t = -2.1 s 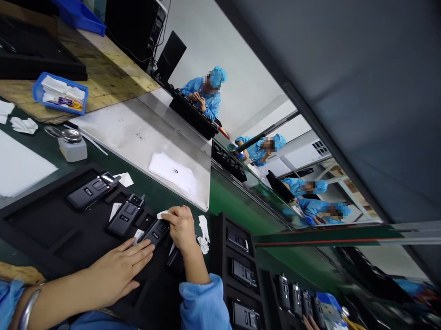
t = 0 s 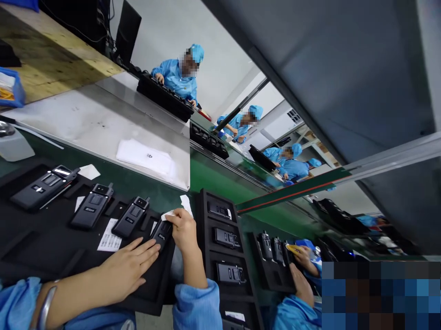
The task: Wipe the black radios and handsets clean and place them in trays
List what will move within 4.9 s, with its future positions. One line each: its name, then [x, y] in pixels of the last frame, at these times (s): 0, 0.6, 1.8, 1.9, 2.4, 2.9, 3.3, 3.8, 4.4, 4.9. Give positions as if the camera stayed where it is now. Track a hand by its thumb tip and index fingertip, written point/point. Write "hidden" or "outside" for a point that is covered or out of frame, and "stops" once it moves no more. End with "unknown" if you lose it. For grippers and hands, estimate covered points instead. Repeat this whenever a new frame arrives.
small white wipe: [167, 216] [163, 212] [156, 246] [161, 232] [187, 244] [185, 250] [183, 250] [180, 250] stops
crumpled white wipe: [186, 223] [186, 223] [186, 223] [186, 223] [186, 223] [186, 223] [185, 219] [143, 228] [138, 252] [151, 247]
left hand: [141, 275]/[161, 257] [134, 270]/[160, 257] [136, 272]/[155, 260] [135, 271]/[155, 260] [132, 271]/[154, 261] [131, 273]/[152, 263] [128, 280]/[150, 265] [139, 236]/[146, 233] [132, 258]/[150, 226] [137, 244]/[146, 231]
right hand: [173, 217]/[163, 216] [173, 213]/[162, 214] [166, 245]/[156, 237] [166, 244]/[157, 236] [192, 254]/[187, 242] [189, 253]/[191, 242] [187, 222]/[184, 218] [147, 241]/[144, 232] [145, 242]/[146, 242] [163, 239]/[161, 243]

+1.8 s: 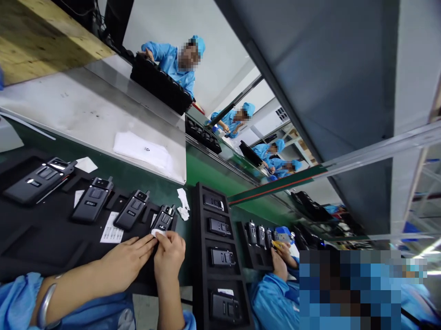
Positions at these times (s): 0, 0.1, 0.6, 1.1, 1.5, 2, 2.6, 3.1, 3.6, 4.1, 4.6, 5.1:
small white wipe: [157, 234] [161, 221] [185, 231] [183, 236] stops
crumpled white wipe: [183, 213] [183, 213] [183, 213] [183, 213] [182, 209] [144, 218] [141, 241] [153, 235] [148, 235] [141, 238] [140, 240] [141, 232]
left hand: [140, 258]/[157, 246] [139, 258]/[156, 246] [136, 258]/[155, 248] [135, 259]/[154, 250] [133, 265]/[153, 251] [144, 226]/[149, 223] [138, 245]/[152, 216] [142, 233]/[149, 220] [140, 237]/[146, 233] [141, 234]/[142, 235] [141, 226]/[141, 229] [144, 243]/[149, 230]
right hand: [167, 233]/[157, 226] [167, 232]/[158, 225] [190, 239]/[185, 229] [187, 239]/[189, 229] [185, 212]/[182, 208] [151, 229]/[147, 222] [149, 231]/[149, 231] [167, 227]/[164, 231] [147, 242]/[150, 227] [142, 237]/[149, 227] [154, 238]/[156, 233] [147, 241]/[152, 226]

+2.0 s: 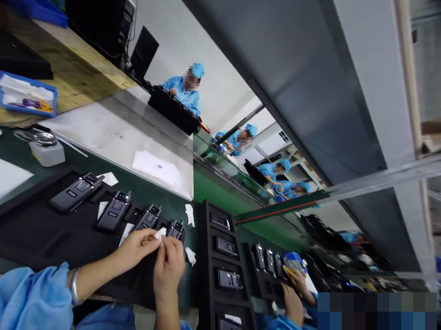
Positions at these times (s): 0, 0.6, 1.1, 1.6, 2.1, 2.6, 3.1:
crumpled white wipe: [161, 234] [159, 256] [170, 250] [166, 249] [160, 252] [159, 253] [161, 246]
left hand: [161, 241]/[164, 239] [156, 260]/[166, 233] [158, 248]/[164, 237] [157, 252]/[162, 248] [159, 249]/[159, 251] [159, 241]/[158, 244] [163, 258]/[165, 246]
right hand: [167, 246]/[163, 238] [165, 246]/[164, 247] [181, 245]/[177, 248] [166, 256]/[166, 243] [159, 252]/[165, 243] [170, 254]/[171, 249] [164, 256]/[167, 242]

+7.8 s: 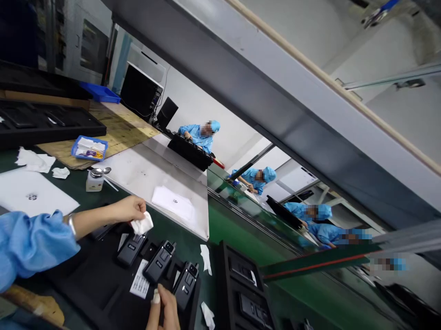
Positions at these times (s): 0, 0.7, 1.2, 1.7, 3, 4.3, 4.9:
folded white wipe: [142, 224] [128, 297] [131, 315] hidden [116, 285] [96, 173] [96, 171]
left hand: [148, 216]/[145, 214] [124, 301]/[140, 275] [123, 295]/[134, 278] [124, 290]/[127, 287] [116, 276]/[127, 281] [85, 258]/[100, 239] [82, 259]/[103, 236]
right hand: [159, 297]/[159, 286] [123, 312]/[128, 290] [157, 308]/[152, 312] outside [125, 277]/[130, 271] [102, 173]/[98, 173] [105, 172]/[101, 172]

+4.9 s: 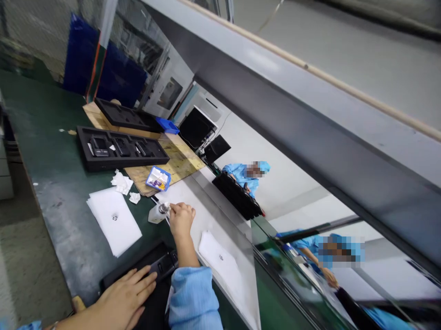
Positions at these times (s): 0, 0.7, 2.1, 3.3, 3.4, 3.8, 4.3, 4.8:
folded white wipe: [166, 206] [175, 255] [155, 270] [192, 306] [187, 307] outside outside [225, 329]
left hand: [137, 305]/[160, 286] [141, 301]/[161, 284] [140, 302]/[152, 292] outside outside outside outside outside
right hand: [173, 209]/[169, 207] [182, 261]/[173, 254] [160, 284]/[153, 273] [205, 322]/[195, 308] [195, 324]/[186, 307] outside outside outside/[223, 328]

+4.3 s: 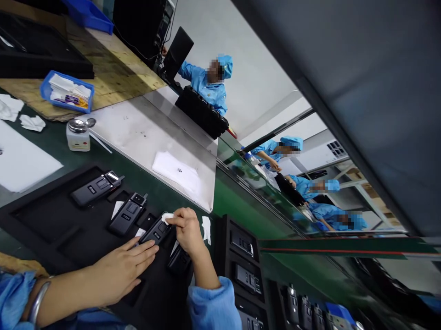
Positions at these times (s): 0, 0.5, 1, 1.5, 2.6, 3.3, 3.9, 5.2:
folded white wipe: [167, 218] [168, 216] [155, 234] [154, 231] [194, 237] [194, 265] [201, 281] [195, 308]
left hand: [135, 274]/[158, 259] [133, 271]/[160, 261] [139, 274]/[154, 263] [139, 277]/[151, 267] [158, 290]/[178, 279] [158, 295]/[170, 282] [157, 297]/[168, 285] [98, 198]/[94, 173]
right hand: [177, 221]/[163, 221] [177, 217]/[165, 216] [167, 244]/[156, 234] [162, 242]/[151, 233] [197, 244]/[194, 242] [194, 269]/[191, 268] [205, 289]/[202, 288] [179, 274]/[156, 303]

